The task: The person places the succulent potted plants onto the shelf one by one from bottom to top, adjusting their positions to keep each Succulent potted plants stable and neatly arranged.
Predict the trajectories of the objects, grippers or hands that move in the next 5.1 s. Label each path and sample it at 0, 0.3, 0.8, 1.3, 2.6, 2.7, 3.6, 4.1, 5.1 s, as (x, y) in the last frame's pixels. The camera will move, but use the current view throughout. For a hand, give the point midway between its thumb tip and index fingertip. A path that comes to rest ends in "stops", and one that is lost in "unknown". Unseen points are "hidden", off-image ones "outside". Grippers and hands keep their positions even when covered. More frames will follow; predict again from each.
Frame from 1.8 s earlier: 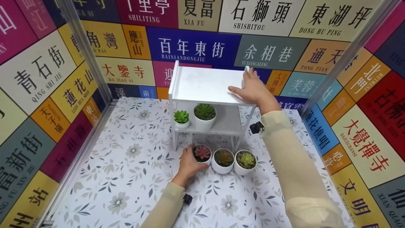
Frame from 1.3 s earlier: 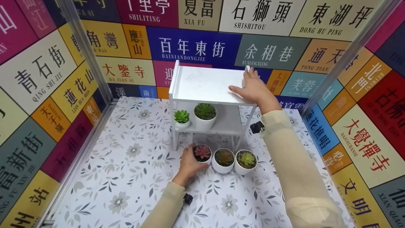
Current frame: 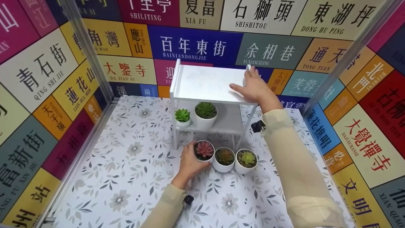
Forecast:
red succulent in white pot: (204, 153) (205, 151) (205, 149) (206, 146) (213, 138) (213, 138) (220, 135) (224, 134) (228, 131)
left hand: (207, 148) (208, 147) (209, 145) (210, 141) (217, 134) (218, 134) (224, 132) (228, 131) (232, 129)

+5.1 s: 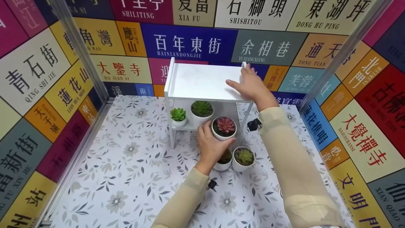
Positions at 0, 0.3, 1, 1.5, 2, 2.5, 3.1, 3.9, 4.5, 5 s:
red succulent in white pot: (224, 129) (224, 129) (224, 126) (224, 125) (224, 124) (224, 123) (224, 122) (225, 119) stops

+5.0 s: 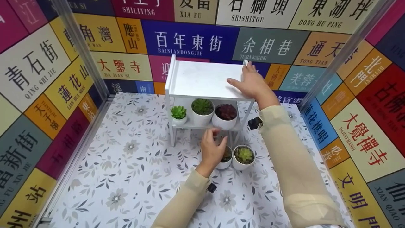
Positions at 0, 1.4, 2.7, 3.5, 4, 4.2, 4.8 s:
left hand: (227, 131) (229, 147) (226, 149) (225, 151) stops

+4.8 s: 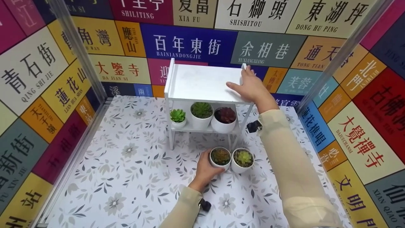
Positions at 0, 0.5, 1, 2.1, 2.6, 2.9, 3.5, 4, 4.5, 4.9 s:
orange-green succulent in white pot: (220, 158) (219, 157) (218, 155) (214, 154) (213, 152) (211, 151) (207, 149) (205, 146) (201, 139) (198, 135)
left hand: (222, 156) (221, 155) (221, 154) (216, 151) (215, 149) (213, 148) (208, 146) (208, 143) (204, 137) (200, 132)

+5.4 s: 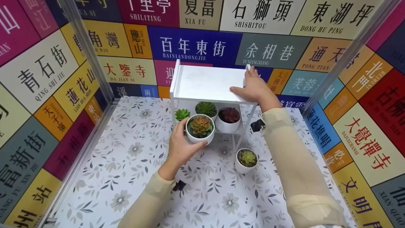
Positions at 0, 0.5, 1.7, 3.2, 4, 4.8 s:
orange-green succulent in white pot: (200, 129) (198, 124) (194, 109) (191, 95) (191, 90) (190, 88)
left hand: (203, 126) (200, 121) (196, 106) (194, 92) (193, 87) (190, 84)

